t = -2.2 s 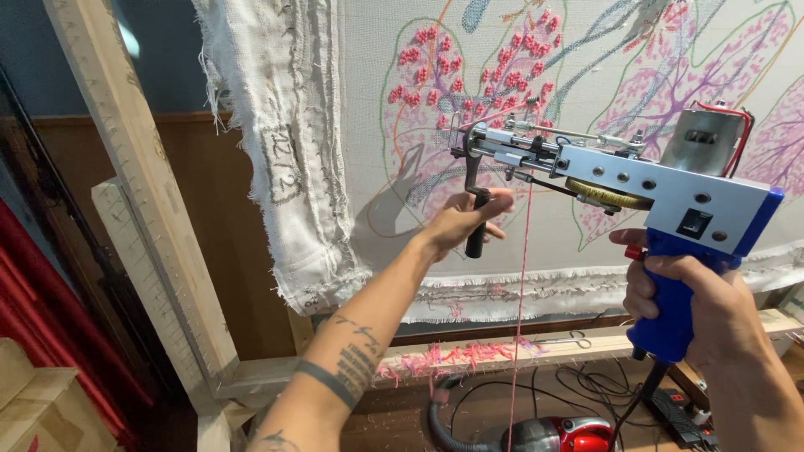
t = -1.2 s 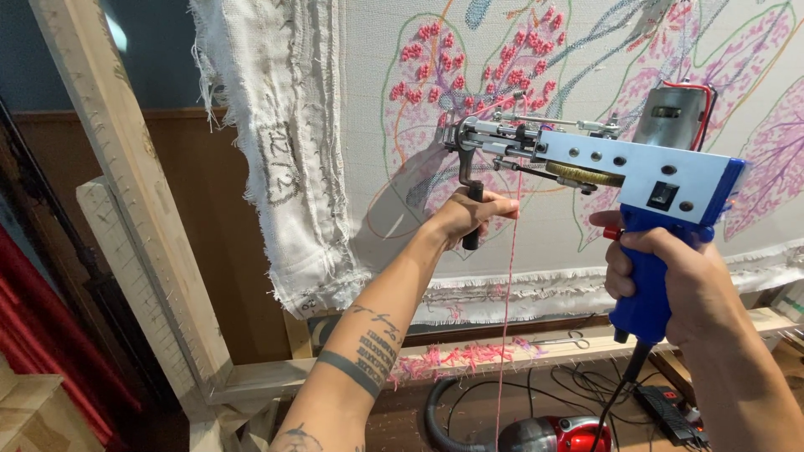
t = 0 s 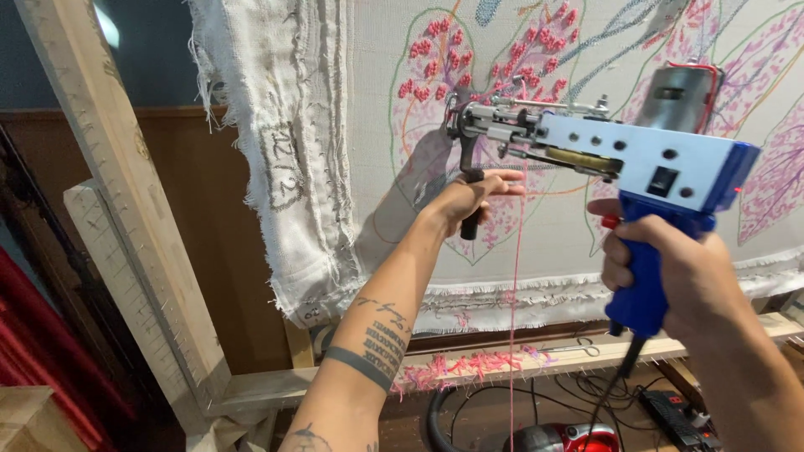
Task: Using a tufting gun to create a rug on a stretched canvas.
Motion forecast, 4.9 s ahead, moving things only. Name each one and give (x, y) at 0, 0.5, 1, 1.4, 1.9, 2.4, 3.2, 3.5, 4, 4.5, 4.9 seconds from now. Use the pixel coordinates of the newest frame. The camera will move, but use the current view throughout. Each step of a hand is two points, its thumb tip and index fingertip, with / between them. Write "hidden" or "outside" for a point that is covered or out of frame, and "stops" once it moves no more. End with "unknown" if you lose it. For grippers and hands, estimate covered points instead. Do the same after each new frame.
blue and silver tufting gun: (621, 153) (693, 182) (689, 183) (665, 177) (584, 167) (578, 163) (674, 176) (701, 185) (719, 201) (615, 238) (521, 252)
long pink yarn strand: (516, 261) (532, 285) (532, 287) (520, 286) (493, 273) (522, 265) (545, 280) (551, 285) (561, 294) (468, 342) (433, 361)
left hand: (505, 188)/(518, 178) (551, 206)/(558, 212) (544, 210)/(552, 211) (536, 211)/(540, 215) (503, 188)/(501, 187) (494, 177)/(494, 182) (538, 202)/(552, 198) (548, 208)/(556, 209) (551, 221)/(566, 210) (473, 274)/(494, 269) (414, 296)/(441, 299)
right hand: (625, 232)/(600, 211) (716, 277)/(668, 240) (714, 273)/(663, 243) (688, 263)/(644, 237) (585, 245)/(569, 230) (574, 236)/(560, 222) (689, 266)/(647, 232) (719, 284)/(667, 241) (731, 295)/(675, 254) (676, 304)/(605, 275) (517, 340)/(474, 320)

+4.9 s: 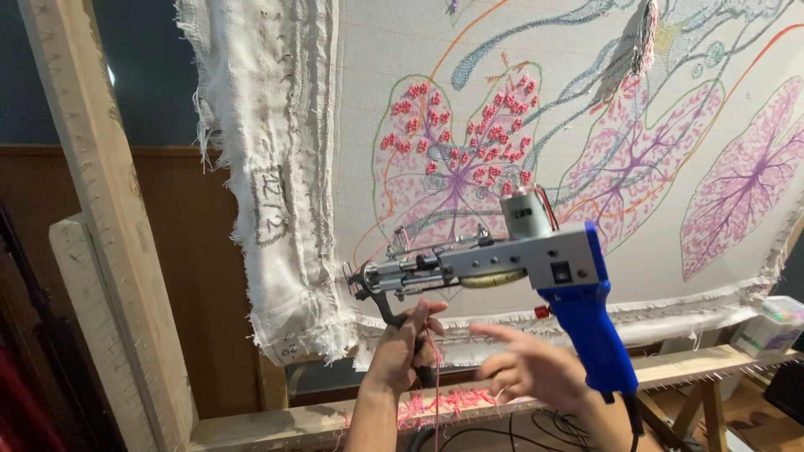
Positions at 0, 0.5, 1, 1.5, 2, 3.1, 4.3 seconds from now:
blue and silver tufting gun: (515, 261) (503, 262) (457, 265) (460, 268) (478, 265) (531, 267) (536, 270)
long pink yarn strand: (437, 364) (458, 371) (503, 337) (566, 226) (456, 373) (419, 344) (420, 348)
left hand: (420, 302)/(442, 307) (409, 300)/(432, 304) (366, 311)/(385, 312) (366, 309)/(387, 315) (372, 300)/(396, 303) (429, 289)/(439, 291) (439, 290)/(444, 309)
right hand: (516, 340)/(473, 327) (520, 429)/(545, 445) (752, 287)/(744, 303) (632, 42)/(616, 37) (553, 243)/(554, 241) (553, 315)/(530, 313) (561, 318)/(529, 310)

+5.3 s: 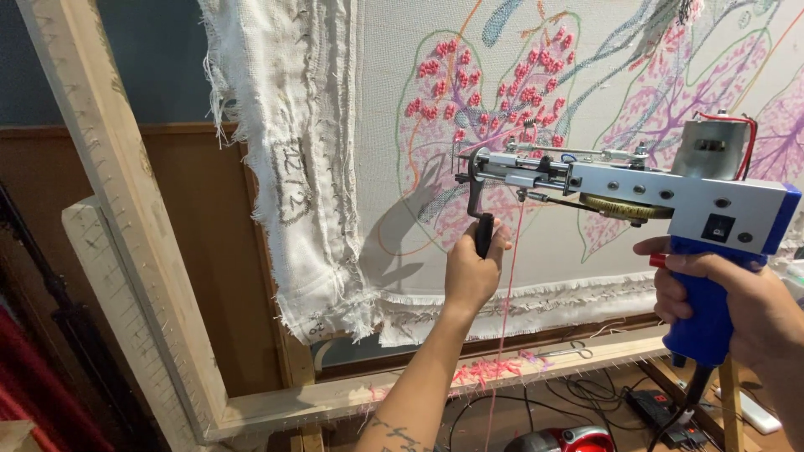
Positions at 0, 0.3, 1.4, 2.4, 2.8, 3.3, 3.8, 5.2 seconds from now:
blue and silver tufting gun: (661, 198) (654, 182) (570, 167) (614, 155) (687, 162) (645, 170) (596, 158) (555, 166)
long pink yarn strand: (510, 289) (503, 280) (475, 267) (480, 267) (500, 278) (491, 284) (479, 277) (470, 269)
left hand: (506, 229)/(501, 229) (494, 218)/(494, 219) (462, 200)/(470, 198) (494, 199)/(501, 198) (528, 220)/(524, 228) (512, 245)/(502, 247) (504, 213)/(501, 215) (485, 187)/(480, 190)
right hand: (677, 265)/(643, 250) (671, 250)/(636, 237) (571, 229)/(559, 221) (630, 232)/(606, 210) (711, 258)/(660, 217) (669, 256)/(635, 228) (614, 236)/(594, 216) (590, 232)/(587, 197)

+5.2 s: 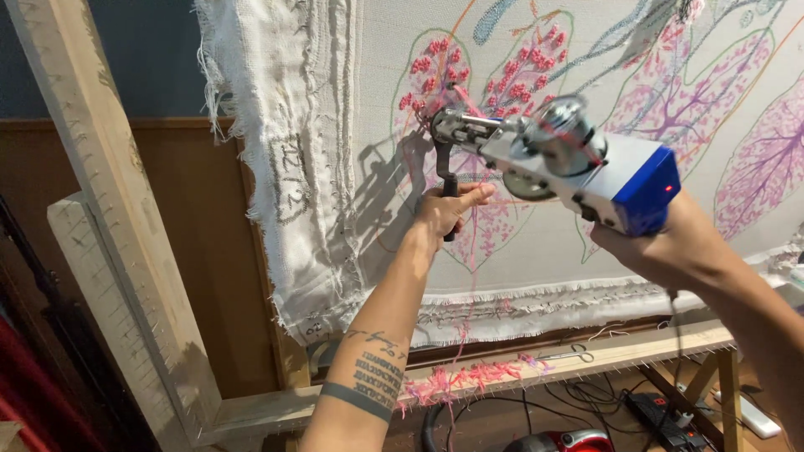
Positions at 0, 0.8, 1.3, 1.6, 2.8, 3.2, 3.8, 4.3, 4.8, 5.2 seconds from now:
blue and silver tufting gun: (563, 168) (597, 149) (693, 167) (739, 175) (711, 210) (707, 210) (687, 187) (660, 180) (595, 172) (598, 162)
long pink yarn strand: (472, 274) (478, 273) (502, 282) (539, 286) (532, 300) (527, 300) (520, 298) (508, 293) (479, 278) (480, 272)
left hand: (489, 190)/(483, 192) (489, 198)/(484, 199) (546, 212)/(548, 212) (559, 199)/(564, 209) (553, 229)/(555, 230) (551, 252)/(544, 252) (553, 214)/(550, 219) (543, 207)/(540, 216) (503, 187)/(500, 192) (501, 181)/(499, 190)
right hand: (600, 239)/(597, 201) (598, 228)/(568, 206) (722, 266)/(652, 229) (763, 276)/(683, 236) (741, 303)/(669, 268) (740, 304)/(676, 273) (723, 284)/(659, 246) (691, 274)/(637, 242) (604, 255)/(576, 232) (607, 242)/(578, 223)

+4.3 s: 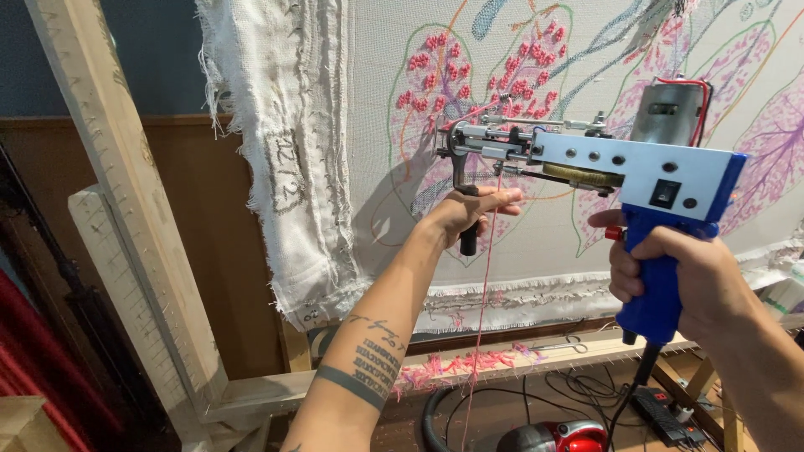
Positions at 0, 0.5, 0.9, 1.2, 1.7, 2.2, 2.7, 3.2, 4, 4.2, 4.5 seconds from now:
blue and silver tufting gun: (618, 166) (562, 160) (566, 150) (583, 149) (658, 170) (689, 176) (677, 182) (636, 174) (565, 159) (566, 156) (577, 155)
long pink yarn strand: (486, 274) (462, 262) (463, 256) (457, 257) (502, 259) (501, 261) (511, 268) (495, 275) (471, 265) (473, 262) (493, 259)
left hand: (516, 193)/(518, 203) (483, 176)/(484, 182) (481, 170)/(484, 180) (486, 166)/(490, 174) (521, 189)/(530, 196) (531, 198)/(529, 200) (527, 196)/(535, 200) (519, 203)/(520, 211) (490, 178)/(490, 183) (491, 176)/(490, 181) (491, 172)/(495, 175)
right hand: (639, 250)/(596, 223) (562, 233)/(540, 214) (567, 222)/(544, 206) (588, 223)/(554, 203) (677, 255)/(623, 220) (697, 262)/(639, 224) (697, 265)/(632, 227) (658, 258)/(605, 228) (570, 235)/(550, 217) (572, 233)/(551, 214) (585, 234)/(554, 208)

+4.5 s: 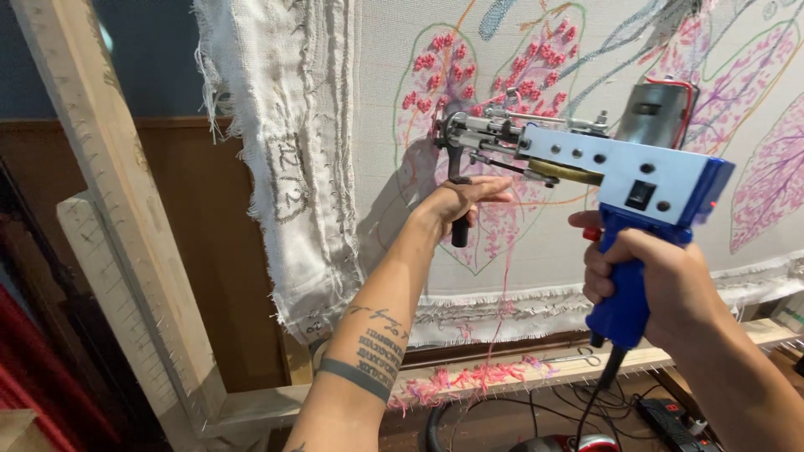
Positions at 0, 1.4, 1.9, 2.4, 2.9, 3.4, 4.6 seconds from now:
blue and silver tufting gun: (601, 166) (573, 182) (583, 168) (684, 211) (692, 251) (696, 242) (701, 242)
long pink yarn strand: (506, 274) (495, 279) (483, 280) (517, 285) (534, 284) (612, 258) (627, 262)
left hand: (505, 182)/(508, 185) (496, 184)/(500, 182) (498, 175)/(501, 182) (533, 211)/(543, 213) (564, 205)/(555, 211) (530, 159)/(489, 184) (464, 140)/(461, 137)
right hand: (614, 253)/(577, 223) (615, 254)/(607, 206) (607, 259)/(582, 221) (707, 312)/(668, 243) (690, 336)/(647, 276) (695, 318)/(649, 267) (701, 318)/(658, 270)

